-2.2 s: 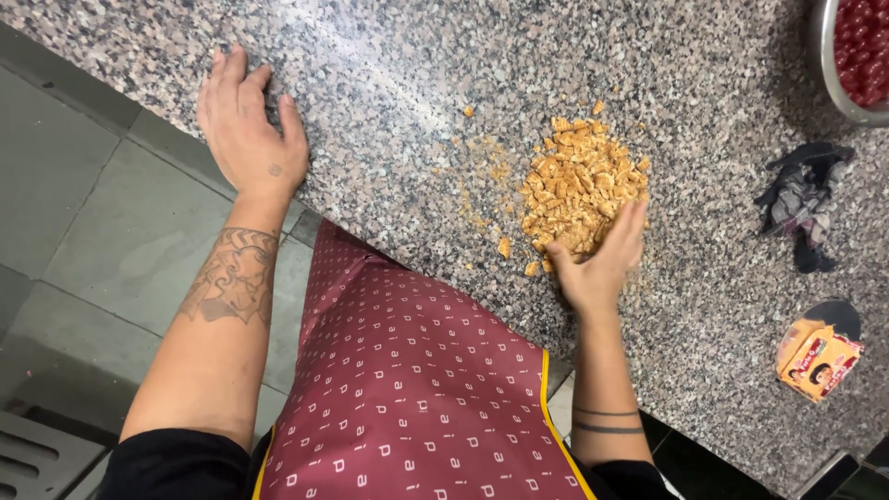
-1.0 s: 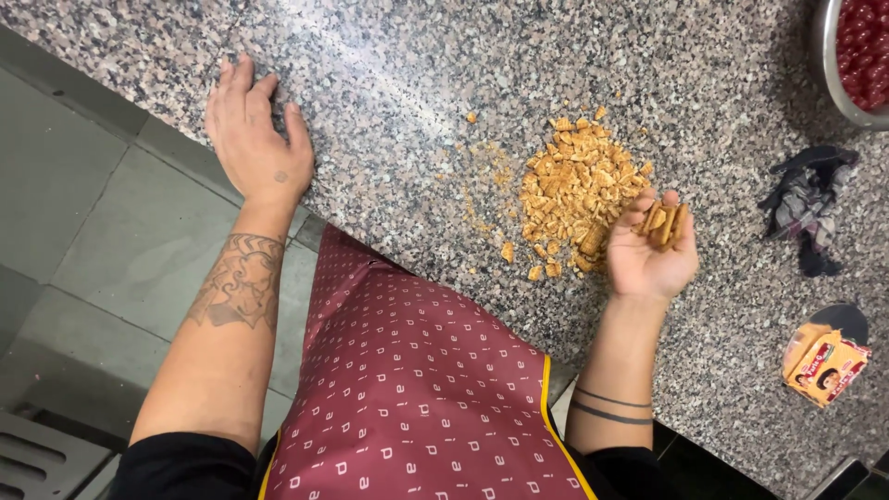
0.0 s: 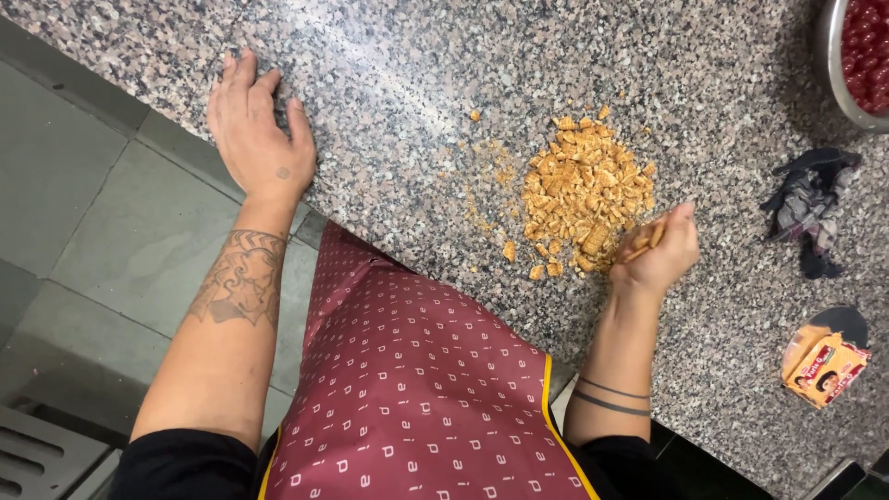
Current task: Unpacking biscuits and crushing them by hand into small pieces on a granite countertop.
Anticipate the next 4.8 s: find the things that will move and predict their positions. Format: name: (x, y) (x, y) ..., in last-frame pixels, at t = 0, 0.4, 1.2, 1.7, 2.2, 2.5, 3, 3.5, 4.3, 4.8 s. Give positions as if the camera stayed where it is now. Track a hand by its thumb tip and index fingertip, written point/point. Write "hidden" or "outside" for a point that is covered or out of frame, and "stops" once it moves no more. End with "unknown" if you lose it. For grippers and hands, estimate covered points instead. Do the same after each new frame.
pile of crushed biscuit pieces: (585, 192) (585, 192) (585, 192) (585, 192) (585, 192) (585, 192) (592, 194) (599, 197) (581, 211) (583, 212)
right hand: (693, 206)/(665, 223) (630, 214)/(639, 212) (659, 233)/(669, 219) (700, 225)/(674, 233) (712, 235)/(672, 249) (683, 219)/(656, 238) (542, 167)/(576, 114) (526, 181)/(534, 153) (667, 180)/(682, 174) (678, 204)/(690, 193)

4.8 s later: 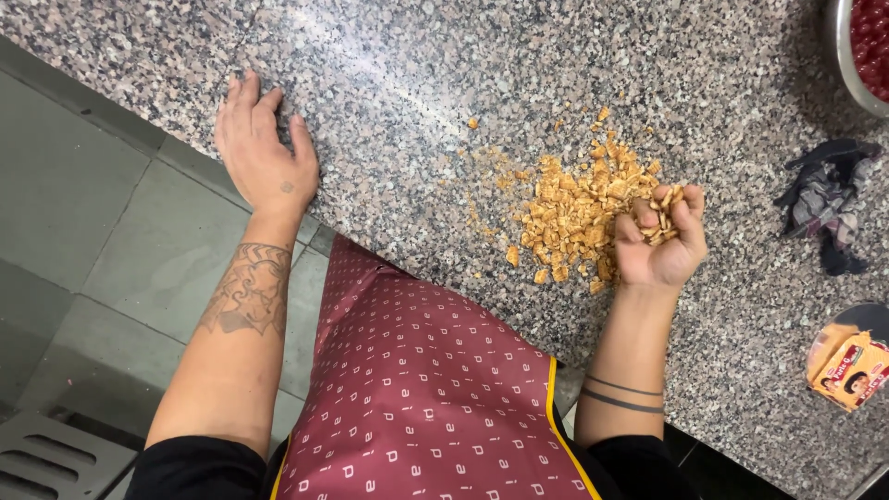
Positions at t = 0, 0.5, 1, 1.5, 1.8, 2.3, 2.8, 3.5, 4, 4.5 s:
right hand: (683, 203)/(694, 192) (710, 208)/(708, 204) (736, 206)/(686, 210) (660, 193)/(642, 209) (668, 180)/(667, 177) (579, 159)/(597, 121) (569, 171)/(570, 156) (688, 179)/(692, 184) (708, 180)/(679, 191) (634, 200)/(629, 195)

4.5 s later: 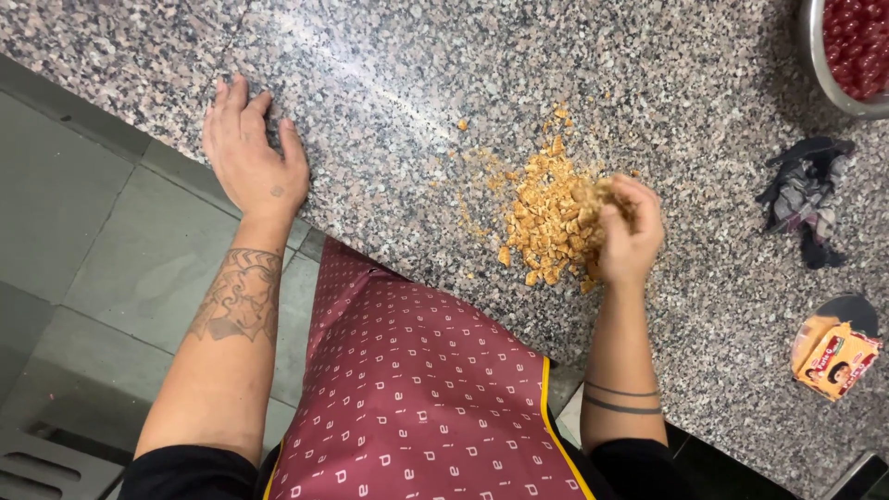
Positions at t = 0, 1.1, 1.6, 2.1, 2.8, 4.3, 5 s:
right hand: (619, 199)/(614, 194) (639, 180)/(633, 185) (623, 209)/(605, 222) (536, 247)/(594, 217) (691, 216)/(658, 212) (591, 186)/(610, 160) (663, 176)/(665, 174)

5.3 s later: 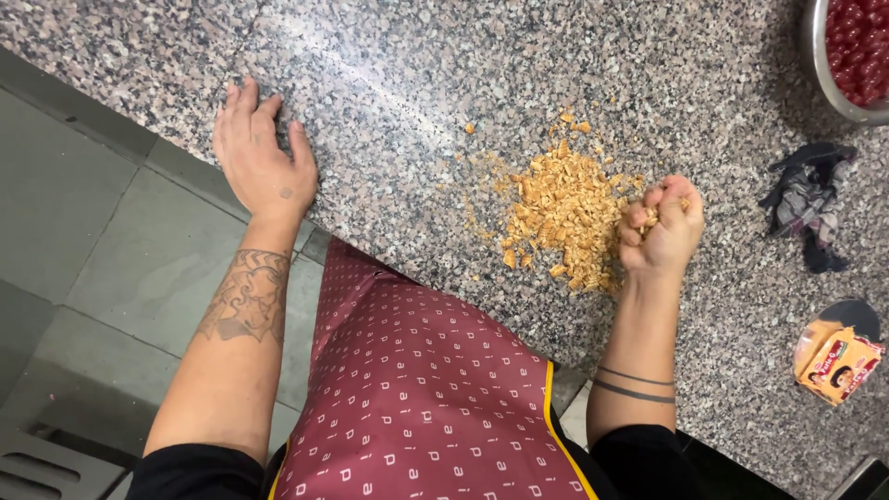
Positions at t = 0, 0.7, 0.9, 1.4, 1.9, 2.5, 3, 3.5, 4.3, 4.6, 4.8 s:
pile of crushed biscuit pieces: (568, 215) (569, 212) (576, 214) (570, 213) (551, 189) (546, 193) (546, 187) (552, 183) (540, 187) stops
right hand: (683, 179)/(669, 181) (621, 215)/(612, 201) (641, 249)/(654, 229) (646, 209)/(678, 202) (666, 133)/(687, 102) (588, 172)/(580, 137) (543, 239)/(616, 206) (485, 220)/(478, 196) (610, 167)/(590, 192) (552, 169)/(547, 173) (502, 157)/(518, 118)

